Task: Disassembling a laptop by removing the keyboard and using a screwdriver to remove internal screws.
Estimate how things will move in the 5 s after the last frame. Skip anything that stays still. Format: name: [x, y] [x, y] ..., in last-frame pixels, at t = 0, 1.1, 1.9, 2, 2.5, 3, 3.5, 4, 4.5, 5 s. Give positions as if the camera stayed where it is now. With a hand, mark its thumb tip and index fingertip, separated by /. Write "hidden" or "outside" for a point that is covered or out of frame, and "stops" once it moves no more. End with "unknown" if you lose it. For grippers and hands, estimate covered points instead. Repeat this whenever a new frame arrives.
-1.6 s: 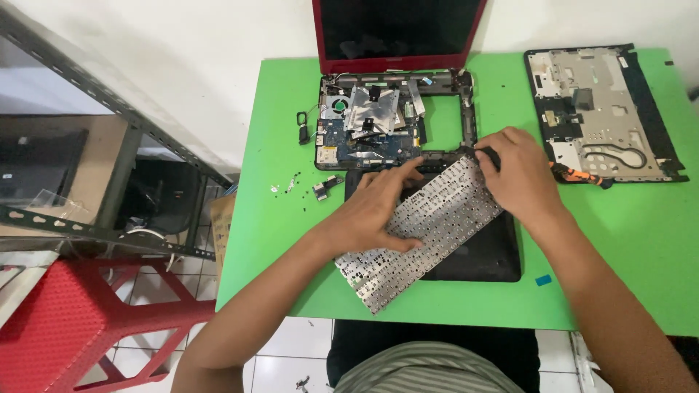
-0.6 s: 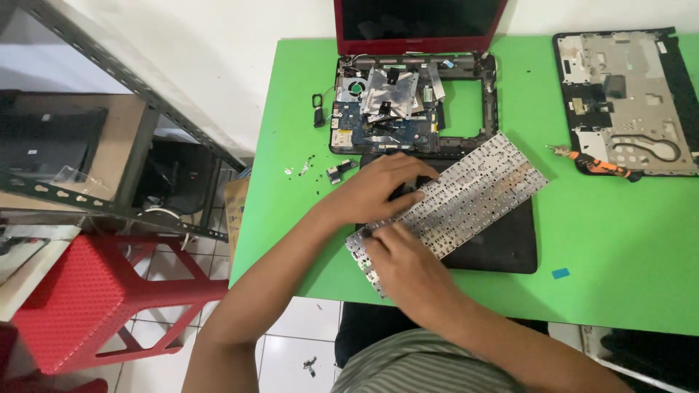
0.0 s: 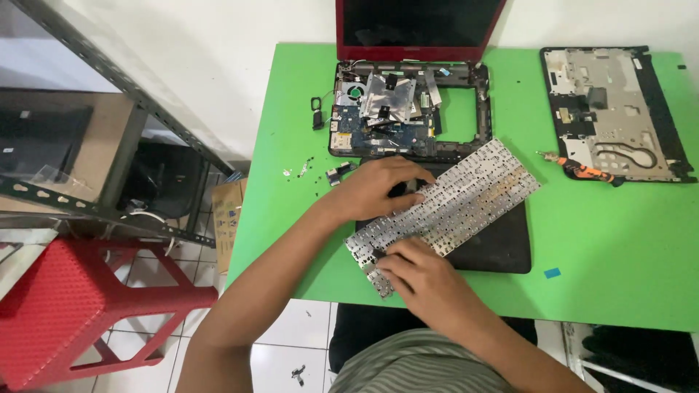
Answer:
small black cloth: [381, 255] [496, 203] [489, 207] [398, 243] [532, 183] [480, 208] [438, 200] [487, 172] [542, 142] [530, 150]
left hand: [423, 198]/[434, 182] [421, 198]/[442, 189] [432, 212]/[448, 191] [434, 213]/[449, 190] [433, 212]/[442, 195] [434, 211]/[444, 194] [434, 215]/[440, 183] [431, 214]/[435, 181] [434, 216]/[440, 183] [417, 172]/[432, 170]
right hand: [384, 274]/[378, 265] [489, 204]/[492, 197] [478, 216]/[480, 204] [407, 266]/[400, 253] [526, 179]/[530, 173] [480, 208]/[479, 201] [444, 210]/[438, 207] [439, 194]/[436, 194] [543, 133]/[538, 126] [527, 137]/[519, 131]

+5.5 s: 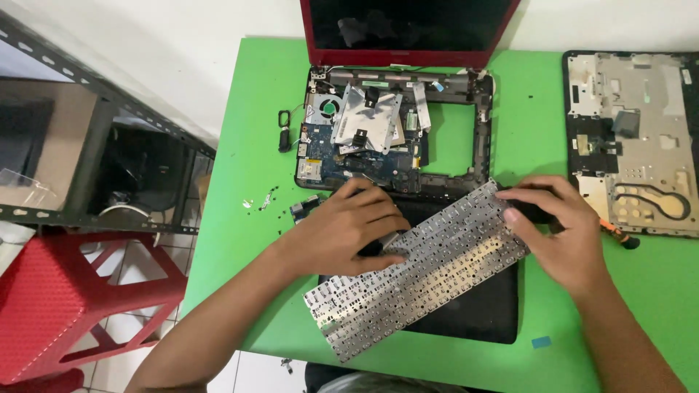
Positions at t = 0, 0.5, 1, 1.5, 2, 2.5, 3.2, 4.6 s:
silver-backed laptop keyboard: [423, 270] [421, 264] [467, 189] [460, 190] [463, 194] [392, 165] [464, 239] [448, 255]
small black cloth: [531, 210] [560, 222] [607, 202] [598, 203] [604, 209] [582, 200] [528, 197] [528, 197]
orange and black screwdriver: [607, 228] hidden hidden hidden hidden hidden [589, 211] [616, 215]
left hand: [406, 264]/[409, 231] [396, 242]/[405, 222] [348, 180]/[364, 143] [352, 168]/[351, 174] [353, 177]/[309, 190] [287, 128]/[305, 132] [354, 201]/[364, 177] [393, 294]/[406, 237]
right hand: [508, 214]/[503, 193] [521, 239]/[540, 211] [582, 195]/[601, 184] [569, 199]/[582, 189] [569, 195]/[593, 180] [593, 183]/[582, 165] [593, 236]/[592, 208] [645, 207]/[627, 204]

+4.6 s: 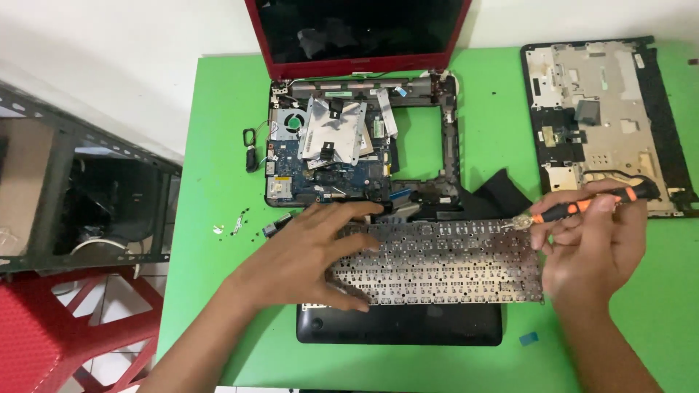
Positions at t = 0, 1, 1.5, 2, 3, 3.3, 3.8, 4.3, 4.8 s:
silver-backed laptop keyboard: [421, 263] [371, 280] [351, 284] stops
orange and black screwdriver: [579, 206] [527, 217] [518, 224] [514, 228] [503, 235] [506, 238] [492, 238] [501, 236] [504, 233]
left hand: [369, 309]/[377, 249] [425, 325]/[451, 282] [406, 323]/[425, 274] [410, 315]/[437, 275] stops
right hand: [605, 196]/[589, 193] [516, 221]/[513, 218] [507, 226]/[505, 223] [502, 232]/[502, 226] [484, 242]/[513, 235] [486, 241]/[498, 221] [478, 245]/[491, 236] [491, 244]/[491, 229] [493, 239]/[493, 218]

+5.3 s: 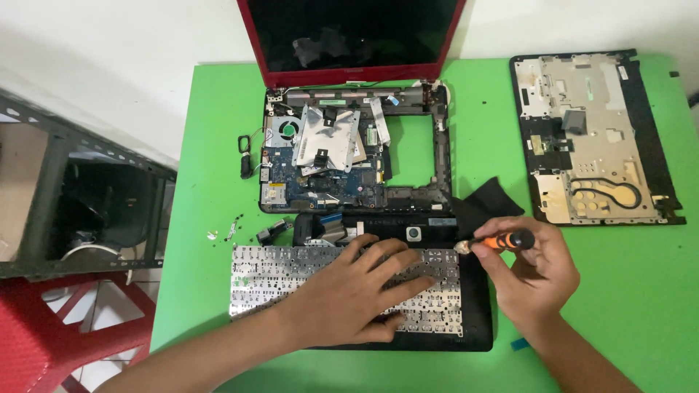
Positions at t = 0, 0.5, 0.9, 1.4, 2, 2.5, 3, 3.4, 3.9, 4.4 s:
orange and black screwdriver: [495, 242] [496, 235] [493, 231] [510, 227] [488, 236] [491, 245] [486, 251] [480, 255] [494, 255] [492, 248]
right hand: [474, 247]/[501, 229] [478, 241]/[485, 217] [480, 245]/[491, 224] [496, 237]/[494, 230] [478, 248]/[474, 239] [472, 256]/[479, 231] [470, 258]/[476, 240] [466, 262]/[477, 244] [468, 266]/[485, 246] [477, 256]/[479, 240]

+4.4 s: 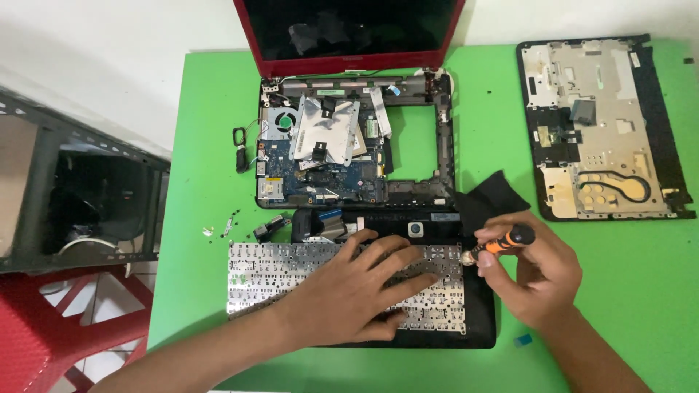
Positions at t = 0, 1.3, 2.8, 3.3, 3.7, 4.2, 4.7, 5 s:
silver-backed laptop keyboard: [346, 288] [347, 287] [348, 287] [347, 287] [347, 288] [348, 290] [352, 289] [353, 271]
orange and black screwdriver: [498, 246] [499, 248] [499, 247] [503, 255] [494, 249] [498, 248] [490, 248] [487, 254]
left hand: [407, 318]/[433, 277] [408, 316]/[433, 277] [407, 315]/[433, 277] [406, 316]/[432, 278] [409, 319]/[436, 278] [410, 321]/[437, 280] [415, 311]/[438, 276] [421, 299]/[442, 271]
right hand: [482, 253]/[484, 237] [467, 256]/[490, 236] [485, 253]/[485, 238] [482, 254]/[486, 242] [470, 256]/[486, 242] [469, 256]/[482, 240] [472, 257]/[481, 239] [467, 261]/[475, 239]

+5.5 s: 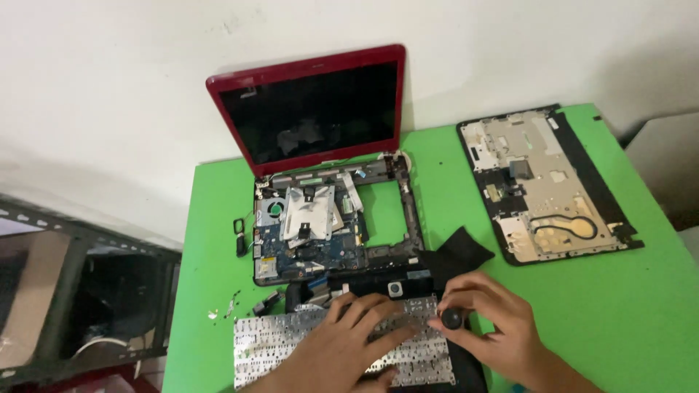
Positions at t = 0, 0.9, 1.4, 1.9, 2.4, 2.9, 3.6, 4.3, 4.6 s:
orange and black screwdriver: [450, 319] [479, 293] [463, 307] [454, 304] [462, 310] [451, 309] [461, 306] [459, 310] [463, 306]
right hand: [433, 326]/[442, 305] [462, 300]/[458, 289] [447, 313]/[442, 302] [441, 319]/[441, 298] [438, 319]/[444, 306] [439, 322]/[444, 308] [453, 314]/[449, 301] [445, 317]/[448, 297] [446, 317]/[453, 297]

